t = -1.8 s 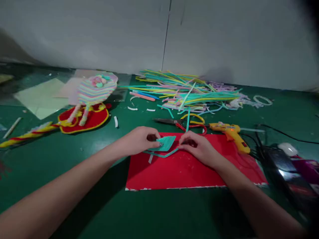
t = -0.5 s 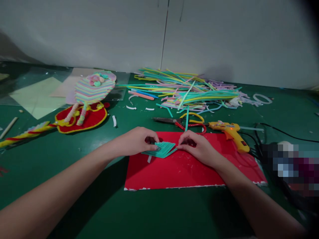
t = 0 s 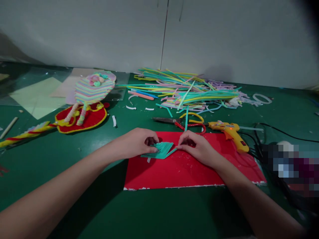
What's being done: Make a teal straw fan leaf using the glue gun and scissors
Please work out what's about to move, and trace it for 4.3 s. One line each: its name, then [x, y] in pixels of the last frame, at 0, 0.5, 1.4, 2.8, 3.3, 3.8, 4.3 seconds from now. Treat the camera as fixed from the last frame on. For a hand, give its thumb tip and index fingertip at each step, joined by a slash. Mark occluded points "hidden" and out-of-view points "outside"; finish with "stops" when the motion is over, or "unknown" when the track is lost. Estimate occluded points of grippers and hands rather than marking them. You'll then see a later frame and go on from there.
left hand: [157, 150]/[157, 146] [148, 156]/[150, 153] [148, 151]/[150, 153] [146, 153]/[150, 148] [145, 157]/[150, 149] [143, 150]/[146, 148] [143, 149]/[147, 146]
right hand: [176, 146]/[179, 145] [176, 147]/[179, 146] [177, 145]/[170, 146] [177, 149]/[171, 148] [177, 151]/[172, 149] stops

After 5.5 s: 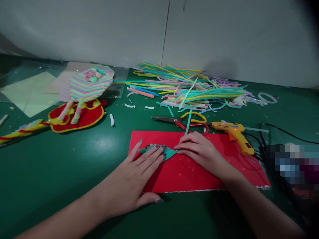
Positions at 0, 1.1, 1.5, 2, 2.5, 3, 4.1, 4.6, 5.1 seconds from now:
teal pipe-cleaner fan leaf: [161, 152] [159, 154] [156, 154] [156, 155] [156, 155] [157, 155] [159, 155] stops
left hand: [161, 202]/[168, 159] [144, 148]/[146, 142] [144, 156]/[147, 147] [143, 156]/[148, 146] [139, 151]/[140, 150] [139, 150]/[139, 152] [156, 161]/[160, 147] [156, 158]/[161, 149] [156, 174]/[165, 151]
right hand: [182, 150]/[174, 150] [177, 153]/[172, 151] [169, 161]/[162, 149] [170, 161]/[163, 152] [171, 159]/[164, 152] [177, 154]/[168, 148] [180, 147]/[174, 150] stops

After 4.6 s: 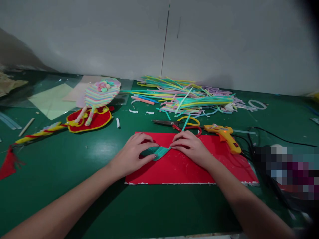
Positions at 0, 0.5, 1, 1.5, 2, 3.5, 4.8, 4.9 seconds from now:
long teal pipe cleaner: [183, 129] [183, 129] [182, 129] [182, 129] [182, 129] [178, 135] [183, 126] [187, 129]
yellow hot glue gun: [224, 133] [224, 133] [224, 133] [224, 133] [224, 133] [229, 132] [233, 135] [233, 135]
left hand: [155, 155]/[159, 147] [155, 168]/[162, 149] [153, 176]/[164, 155] [153, 176]/[164, 156] [153, 179]/[165, 158] [154, 173]/[164, 159] [146, 148]/[146, 128] [148, 152]/[149, 135]

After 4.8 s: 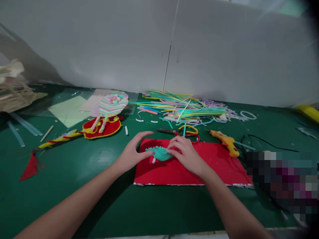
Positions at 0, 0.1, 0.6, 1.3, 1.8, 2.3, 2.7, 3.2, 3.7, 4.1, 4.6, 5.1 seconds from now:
teal pipe-cleaner fan leaf: [160, 153] [160, 154] [166, 138] [158, 133] [158, 137] [158, 139] [159, 140] [159, 139] [168, 130] [171, 128] [173, 126] [162, 137]
long teal pipe cleaner: [184, 133] [188, 135] [196, 132] [189, 130] [192, 129] [190, 130] [190, 130] [193, 130] [198, 132] [200, 131] [203, 130] [195, 130]
left hand: [154, 151]/[153, 134] [156, 155]/[156, 140] [163, 146]/[163, 141] [161, 133]/[159, 132] [164, 139]/[162, 140] [166, 140]/[163, 141] [167, 141]/[165, 142] [167, 141]/[165, 141] [174, 149]/[174, 139] [164, 139]/[165, 147] [147, 133]/[143, 123] [168, 143]/[169, 141]
right hand: [167, 150]/[168, 151] [166, 151]/[166, 152] [176, 137]/[175, 139] [177, 136]/[175, 145] [178, 137]/[175, 139] [173, 142]/[173, 140] [172, 144]/[172, 143] [173, 143]/[173, 143] [180, 138]/[180, 138] [183, 135]/[183, 135] [185, 134]/[185, 135] [177, 142]/[176, 141]

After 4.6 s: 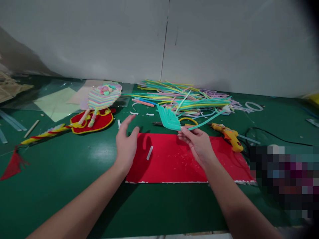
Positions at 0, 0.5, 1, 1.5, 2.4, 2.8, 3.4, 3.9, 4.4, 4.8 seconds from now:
teal pipe-cleaner fan leaf: [169, 119] [156, 131] [153, 135] [149, 133] [139, 128] [139, 128] [145, 130] [147, 132] stops
long teal pipe cleaner: [203, 123] [194, 124] [191, 123] [186, 120] [173, 107] [171, 106] [177, 114] [180, 114] stops
red and yellow handled scissors: [182, 125] [182, 125] [182, 125] [182, 125] [198, 135] [192, 150] [185, 147] [183, 148] stops
left hand: [139, 128]/[135, 116] [163, 138]/[164, 136] [163, 140]/[163, 140] [163, 138]/[161, 139] [152, 130]/[154, 132] [150, 129]/[153, 130] [155, 133]/[157, 135] [159, 136]/[160, 137] stops
right hand: [182, 128]/[182, 129] [173, 137]/[172, 136] [171, 137]/[171, 136] [181, 130]/[177, 129] [197, 141]/[209, 142] [189, 157]/[193, 158] [181, 156]/[190, 161] [180, 156]/[185, 161] [180, 158]/[189, 164] [179, 158]/[193, 166]

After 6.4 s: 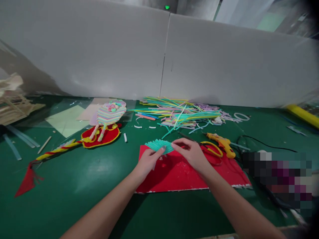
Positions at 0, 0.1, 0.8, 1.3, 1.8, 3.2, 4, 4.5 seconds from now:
teal pipe-cleaner fan leaf: [160, 146] [161, 147] [167, 146] [171, 139] [162, 153] stops
long teal pipe cleaner: [173, 129] [173, 129] [173, 129] [173, 129] [173, 129] hidden [188, 140] [188, 144]
left hand: [167, 147]/[165, 157] [168, 148]/[166, 157] [160, 141]/[162, 142] [165, 150]/[162, 151] [129, 130]/[128, 131] [142, 136]/[140, 132] [138, 139]/[139, 129] [158, 148]/[161, 138]
right hand: [172, 145]/[172, 145] [172, 145]/[172, 146] [175, 145]/[175, 146] [180, 140]/[179, 141] [172, 148]/[170, 148] [175, 152]/[171, 151] [189, 143]/[188, 142] [193, 147]/[194, 145]

